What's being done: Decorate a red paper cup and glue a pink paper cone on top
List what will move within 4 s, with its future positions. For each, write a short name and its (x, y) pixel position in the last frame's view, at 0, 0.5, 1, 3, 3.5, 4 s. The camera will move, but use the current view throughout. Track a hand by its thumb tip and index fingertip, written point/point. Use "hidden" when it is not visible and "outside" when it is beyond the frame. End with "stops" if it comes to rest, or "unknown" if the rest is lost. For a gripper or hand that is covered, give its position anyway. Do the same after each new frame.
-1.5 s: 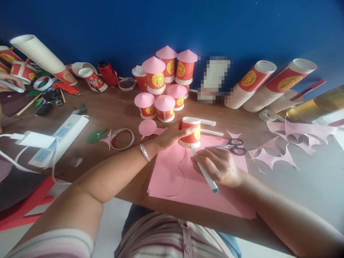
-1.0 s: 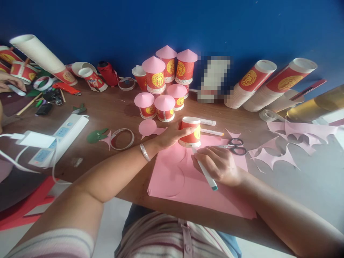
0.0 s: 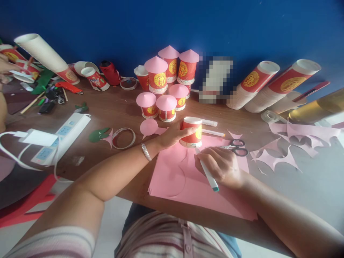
white marker with green end: (207, 171) (205, 172) (206, 179) (209, 171) (208, 169) (208, 168)
right hand: (201, 154)/(201, 163) (198, 155)/(198, 163) (195, 163)/(197, 170) (200, 154)/(198, 160) (199, 152)/(198, 159) (199, 152)/(197, 158)

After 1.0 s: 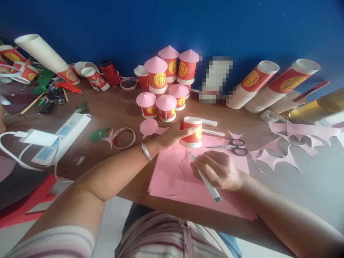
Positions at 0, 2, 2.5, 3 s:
white marker with green end: (206, 178) (209, 171) (208, 168) (208, 168)
right hand: (194, 162)/(197, 169) (200, 154)/(198, 160) (199, 151)/(198, 158) (199, 152)/(197, 157)

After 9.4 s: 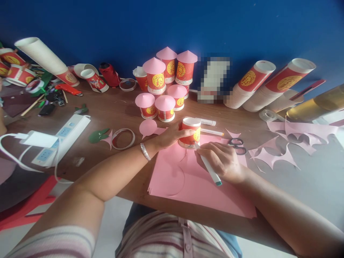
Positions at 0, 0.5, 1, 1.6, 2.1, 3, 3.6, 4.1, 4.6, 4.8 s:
white marker with green end: (209, 167) (207, 168) (209, 171) (206, 177) (204, 177) (202, 177) (210, 169) stops
right hand: (199, 150)/(199, 155) (199, 151)/(197, 157) (200, 154)/(198, 161) (195, 161)/(194, 168) (193, 162)/(191, 168) (190, 164)/(191, 169) (198, 151)/(197, 157) stops

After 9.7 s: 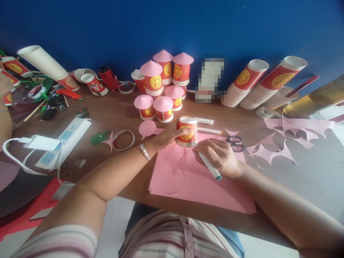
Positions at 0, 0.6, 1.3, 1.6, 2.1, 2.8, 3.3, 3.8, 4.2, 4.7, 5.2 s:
white marker with green end: (209, 163) (209, 163) (209, 164) (207, 165) (208, 168) (207, 168) (207, 170) (207, 170) (206, 171) (205, 173) (208, 169)
right hand: (198, 149)/(194, 153) (198, 149)/(194, 152) (199, 147)/(195, 152) (197, 149)/(194, 154) (198, 152)/(196, 158) (197, 152)/(195, 158) (196, 155)/(195, 162) (196, 156)/(194, 163) (195, 155)/(193, 163) (192, 159)/(191, 165) (197, 153)/(194, 159)

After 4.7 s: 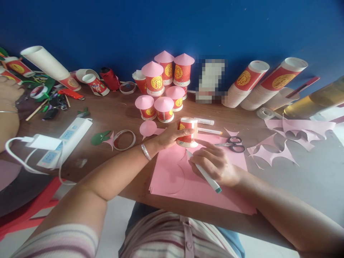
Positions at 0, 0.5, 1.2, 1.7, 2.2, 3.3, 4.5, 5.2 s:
white marker with green end: (205, 173) (209, 169) (209, 169) (205, 167) (208, 166) stops
left hand: (198, 133)/(190, 130) (194, 128)/(192, 131) (192, 128)/(196, 129) (194, 130)/(196, 131) stops
right hand: (193, 159)/(191, 165) (198, 153)/(195, 159) (196, 154)/(194, 158) (195, 155)/(192, 159) (198, 152)/(195, 156) (197, 151)/(195, 156) stops

